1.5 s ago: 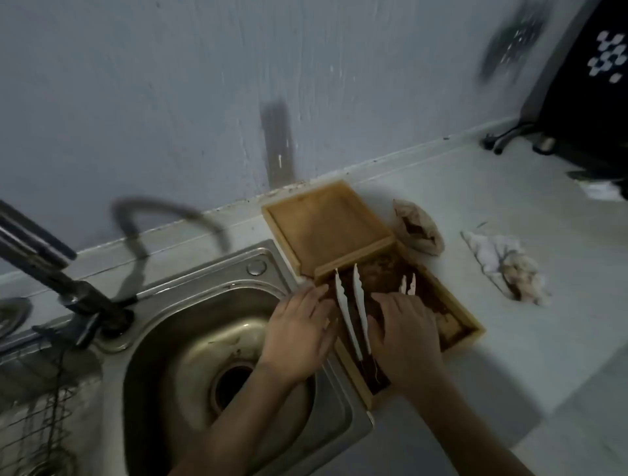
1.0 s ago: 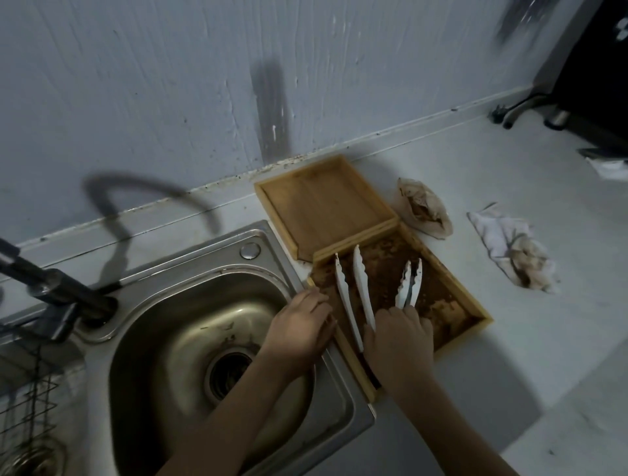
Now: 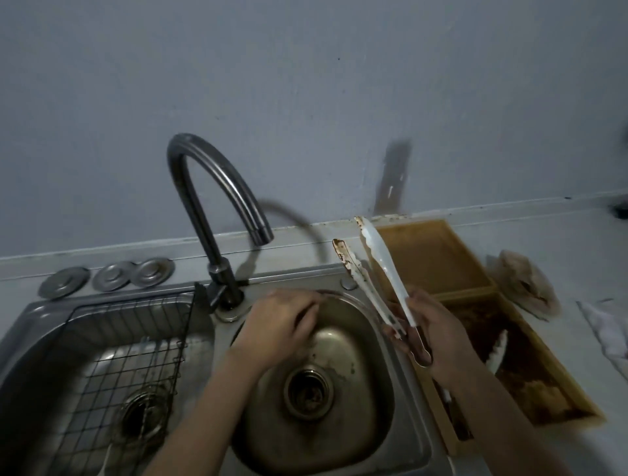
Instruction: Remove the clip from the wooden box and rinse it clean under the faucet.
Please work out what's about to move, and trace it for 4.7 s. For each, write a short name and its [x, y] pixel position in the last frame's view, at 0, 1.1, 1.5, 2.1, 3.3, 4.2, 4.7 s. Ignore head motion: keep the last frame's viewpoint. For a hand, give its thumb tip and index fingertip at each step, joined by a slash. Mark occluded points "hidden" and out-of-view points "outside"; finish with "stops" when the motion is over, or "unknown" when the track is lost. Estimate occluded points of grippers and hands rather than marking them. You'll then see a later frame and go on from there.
white plastic tongs: [383, 285] [310, 317] [311, 321] [311, 322] [283, 327] [273, 306] [304, 343]
left hand: [316, 307]/[323, 301] [206, 290]/[200, 291] [202, 296]/[201, 294] [198, 303]/[200, 298] [279, 320]/[277, 324] [298, 347]/[286, 316] [298, 345]/[301, 345]
right hand: [402, 297]/[384, 293] [329, 309]/[312, 342] [331, 314]/[314, 346] [331, 314]/[313, 348] [304, 315]/[293, 347] [300, 293]/[289, 326] [325, 324]/[324, 366]

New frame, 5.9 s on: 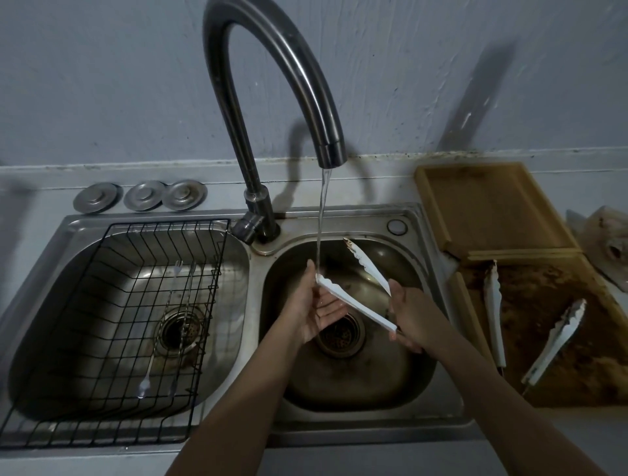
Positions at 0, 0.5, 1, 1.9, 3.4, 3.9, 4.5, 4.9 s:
white plastic tongs: [365, 291] [367, 293] [339, 291] [345, 297] [372, 295] [366, 291] [355, 284] [366, 288]
left hand: [318, 261]/[334, 292] [326, 262]/[337, 283] [328, 261]/[325, 272] [338, 281]/[334, 276] [348, 300]/[346, 288] [328, 273]/[335, 279] [324, 281]/[325, 275] [326, 283]/[332, 285]
right hand: [390, 281]/[390, 312] [391, 287]/[388, 320] [359, 298]/[371, 326] [367, 304]/[385, 334] [392, 321]/[401, 315] [383, 321]/[394, 309] [379, 314]/[391, 296] [391, 314]/[409, 298]

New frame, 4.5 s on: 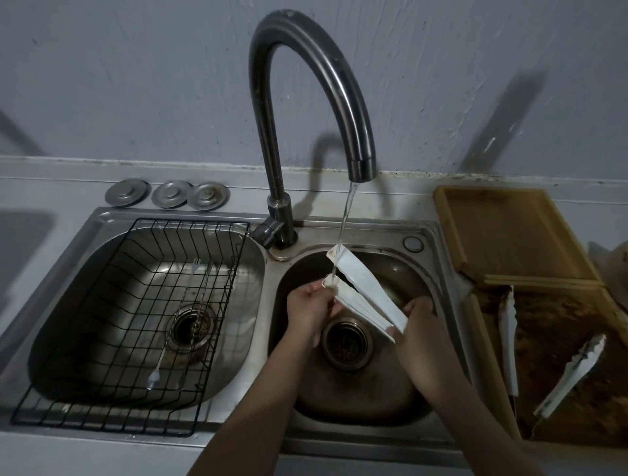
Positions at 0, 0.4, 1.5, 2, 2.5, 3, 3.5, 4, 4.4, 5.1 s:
white plastic tongs: [368, 296] [379, 302] [374, 297] [367, 319] [365, 336] [376, 301] [378, 307] [375, 302] [367, 298] [340, 284]
left hand: [337, 291]/[338, 285] [339, 293]/[345, 295] [308, 276]/[319, 274] [332, 277]/[353, 298] [330, 281]/[356, 290] [351, 294]/[344, 285] [340, 287]/[346, 298] [347, 298]/[347, 295] [316, 268]/[333, 289] [310, 282]/[324, 280]
right hand: [391, 329]/[403, 312] [402, 330]/[422, 315] [391, 329]/[400, 309] [383, 335]/[388, 327] [371, 331]/[372, 331] [380, 326]/[369, 343] [389, 329]/[395, 315] [393, 324]/[399, 309] [386, 320]/[391, 302] [352, 269]/[350, 258]

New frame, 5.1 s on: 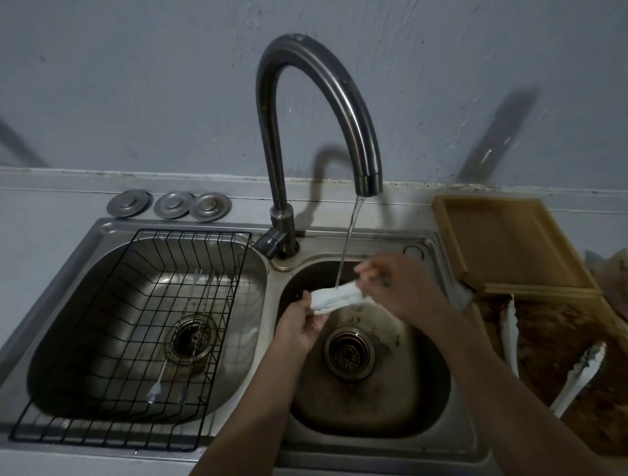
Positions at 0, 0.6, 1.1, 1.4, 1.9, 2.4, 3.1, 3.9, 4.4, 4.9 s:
white plastic tongs: [343, 294] [335, 293] [351, 286] [371, 279] [354, 288] [363, 291] [339, 296] [353, 304] [362, 316] [508, 232]
left hand: [313, 292]/[327, 290] [327, 305]/[342, 302] [325, 256]/[334, 260] [326, 272]/[334, 259] [301, 256]/[330, 265] [330, 253]/[351, 265] [273, 250]/[258, 253] [266, 238]/[251, 233] [273, 249]/[254, 238] [465, 281]/[471, 271]
right hand: [356, 280]/[353, 268] [329, 251]/[325, 254] [373, 292]/[392, 306] [403, 289]/[401, 286] [375, 312]/[371, 305] [388, 299]/[380, 330] [364, 317]/[361, 311] [369, 307]/[365, 315] [380, 325]/[378, 328] [522, 244]/[519, 249]

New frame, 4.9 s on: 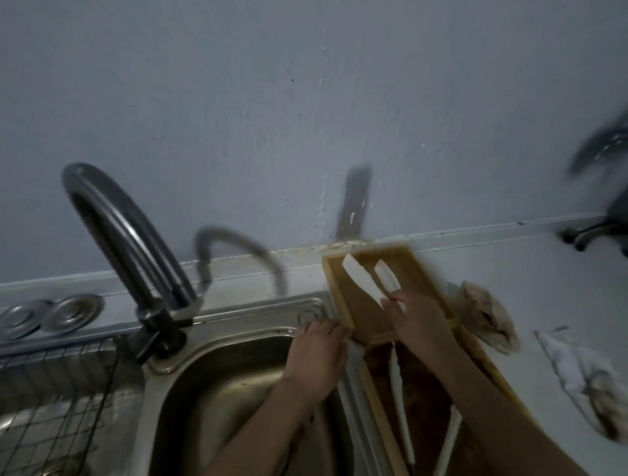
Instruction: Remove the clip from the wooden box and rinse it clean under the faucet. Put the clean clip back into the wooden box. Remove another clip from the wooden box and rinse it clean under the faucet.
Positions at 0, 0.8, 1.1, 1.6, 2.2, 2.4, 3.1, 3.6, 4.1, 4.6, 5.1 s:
white plastic tongs: [424, 417] [424, 417] [424, 417] [424, 417] [431, 378] [412, 351] [279, 327] [237, 370] [251, 376] [247, 386] [250, 389]
metal faucet handle: [142, 346] [142, 346] [142, 346] [142, 346] [142, 346] [142, 346] [142, 346] [137, 336] [136, 338] [130, 347] [129, 349]
left hand: [344, 342]/[351, 329] [354, 327]/[361, 318] [353, 330]/[363, 314] [370, 355]/[358, 318] [382, 373]/[359, 319] [371, 366]/[362, 329] [202, 351]/[208, 327] [132, 341]/[122, 317] [124, 338]/[123, 345] [121, 348]/[119, 355] [116, 354]/[119, 359]
right hand: [382, 297]/[384, 299] [374, 292]/[394, 279] [384, 289]/[401, 278] [397, 403]/[408, 410] [411, 405]/[413, 408] [409, 388]/[412, 384] [278, 370]/[309, 328] [245, 391]/[260, 370] [258, 378]/[255, 380] [255, 385]/[247, 397] [258, 389]/[249, 399]

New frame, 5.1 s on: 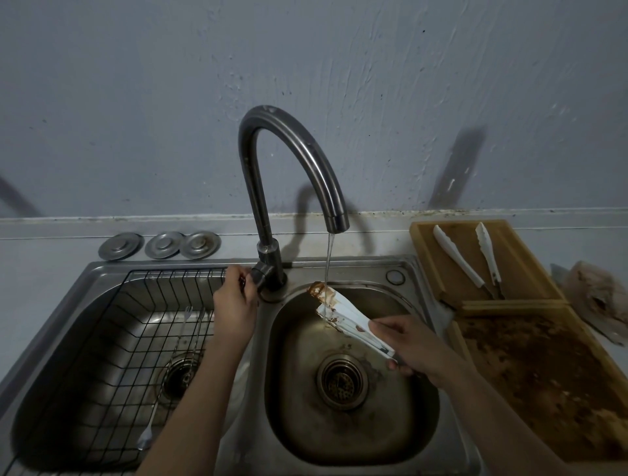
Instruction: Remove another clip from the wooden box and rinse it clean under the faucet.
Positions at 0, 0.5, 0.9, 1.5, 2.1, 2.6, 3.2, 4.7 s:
white plastic tongs: [353, 323] [344, 337] [337, 347] [355, 344] [354, 339] [359, 341] [358, 338] [353, 338]
left hand: [248, 276]/[249, 280] [278, 297]/[259, 283] [310, 315]/[300, 308] [323, 308]/[319, 320] [311, 310]/[325, 297] [326, 296]/[332, 303] [319, 305]/[329, 300] [310, 292]/[317, 296]
right hand: [365, 322]/[356, 330] [358, 339]/[350, 349] [350, 349]/[343, 360] [373, 348]/[377, 370] [375, 346]/[380, 371] [375, 347]/[376, 369] [375, 339]/[372, 360] [380, 322]/[374, 340]

